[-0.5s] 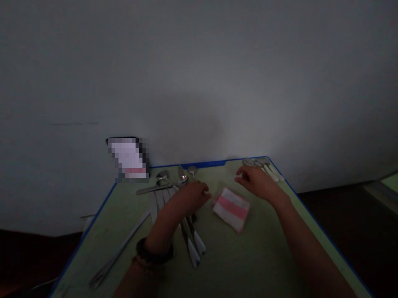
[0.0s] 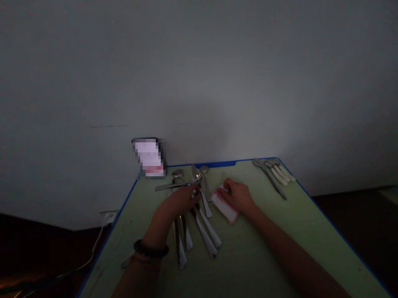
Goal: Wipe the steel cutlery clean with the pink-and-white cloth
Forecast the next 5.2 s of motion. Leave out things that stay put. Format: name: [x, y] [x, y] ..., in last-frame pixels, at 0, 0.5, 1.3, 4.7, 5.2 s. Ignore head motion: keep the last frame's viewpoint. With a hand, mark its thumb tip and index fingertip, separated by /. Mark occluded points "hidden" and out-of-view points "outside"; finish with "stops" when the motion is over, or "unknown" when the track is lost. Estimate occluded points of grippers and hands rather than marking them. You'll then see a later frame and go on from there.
pink-and-white cloth: [225, 205] [226, 205] [215, 198] hidden [224, 189]
steel spoon: [178, 185] [179, 186] [193, 185] [217, 193] [212, 190]
left hand: [199, 197]/[200, 194] [189, 194]/[185, 182] [197, 188]/[198, 192] [216, 197]/[215, 201] [210, 193]/[208, 198]
right hand: [220, 191]/[226, 190] [225, 188]/[227, 190] [217, 211]/[215, 190] unknown

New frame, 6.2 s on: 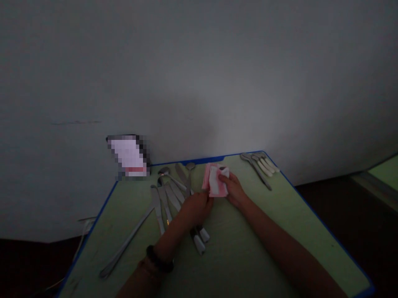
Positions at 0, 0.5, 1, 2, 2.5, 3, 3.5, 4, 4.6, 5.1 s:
pink-and-white cloth: [216, 180] [222, 173] [219, 176] [220, 176] [220, 176] [222, 177] [222, 173] [220, 175] stops
steel spoon: [208, 195] [214, 192] [213, 194] [213, 192] [213, 192] [216, 192] [214, 189] [212, 191] stops
left hand: [213, 198]/[209, 203] [216, 198]/[211, 207] [213, 204]/[214, 206] [213, 199]/[214, 205] [212, 198]/[213, 205] [216, 198]/[216, 205] [214, 199]/[212, 205] [214, 201]/[207, 211] stops
right hand: [219, 176]/[218, 173] [229, 166]/[222, 167] [221, 174]/[222, 169] [226, 168]/[220, 168] [227, 169]/[225, 168] [231, 171]/[221, 176] [231, 166]/[223, 169] [226, 167]/[221, 169] [223, 169]/[220, 171] [223, 169]/[220, 171]

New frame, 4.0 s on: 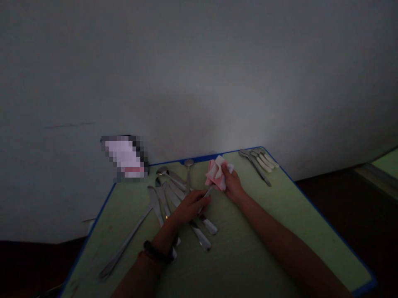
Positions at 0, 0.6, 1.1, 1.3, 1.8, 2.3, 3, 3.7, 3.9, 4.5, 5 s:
left hand: [212, 199]/[206, 209] [212, 198]/[206, 209] [213, 199]/[207, 208] [213, 198]/[207, 208] [212, 197]/[205, 209] [212, 197]/[205, 209] [213, 197]/[206, 209] [214, 198]/[206, 208] [213, 198]/[207, 208] [214, 199]/[207, 209] [213, 195]/[215, 198]
right hand: [223, 165]/[219, 167] [221, 166]/[218, 169] [220, 167]/[218, 169] [220, 167]/[218, 169] [220, 167]/[217, 168] [219, 168]/[217, 168] [219, 168]/[217, 167] [219, 168]/[217, 167] [219, 168]/[217, 167] [219, 175]/[219, 168] [226, 165]/[222, 172]

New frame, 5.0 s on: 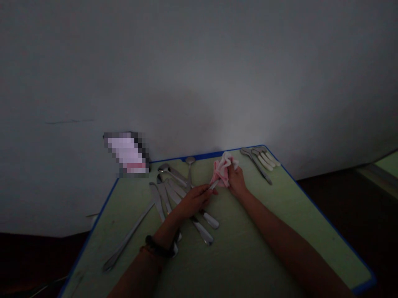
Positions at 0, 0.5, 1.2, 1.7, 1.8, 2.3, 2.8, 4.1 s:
steel spoon: [214, 185] [215, 183] [216, 180] [215, 183] [216, 183] [212, 180] [209, 179] [213, 188]
left hand: [214, 192]/[216, 195] [215, 189]/[217, 192] [214, 187]/[216, 191] [214, 188]/[215, 195] [215, 188]/[215, 196] [210, 184]/[213, 186] [198, 176]/[204, 184] [216, 196]/[205, 206]
right hand: [228, 163]/[224, 169] [228, 159]/[220, 162] [227, 158]/[228, 157] [225, 160]/[223, 159] [226, 159]/[222, 159] [228, 159]/[222, 164] stops

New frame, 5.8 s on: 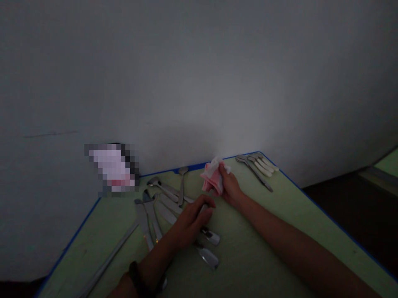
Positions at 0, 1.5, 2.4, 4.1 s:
left hand: [213, 209]/[215, 209] [214, 210]/[216, 203] [222, 216]/[215, 218] [217, 208]/[217, 224]

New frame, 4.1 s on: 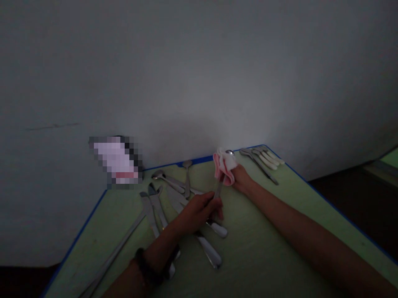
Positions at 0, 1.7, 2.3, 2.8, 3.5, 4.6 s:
pink-and-white cloth: hidden [219, 169] [221, 170] [219, 169] [211, 174] [219, 170]
steel spoon: [220, 184] [212, 188] [216, 189] [216, 189] [215, 191] [217, 193]
left hand: [221, 200]/[221, 216] [210, 199]/[207, 215] [214, 196]/[209, 211] [215, 195]/[210, 215] [217, 195]/[214, 209] [219, 203]/[211, 215]

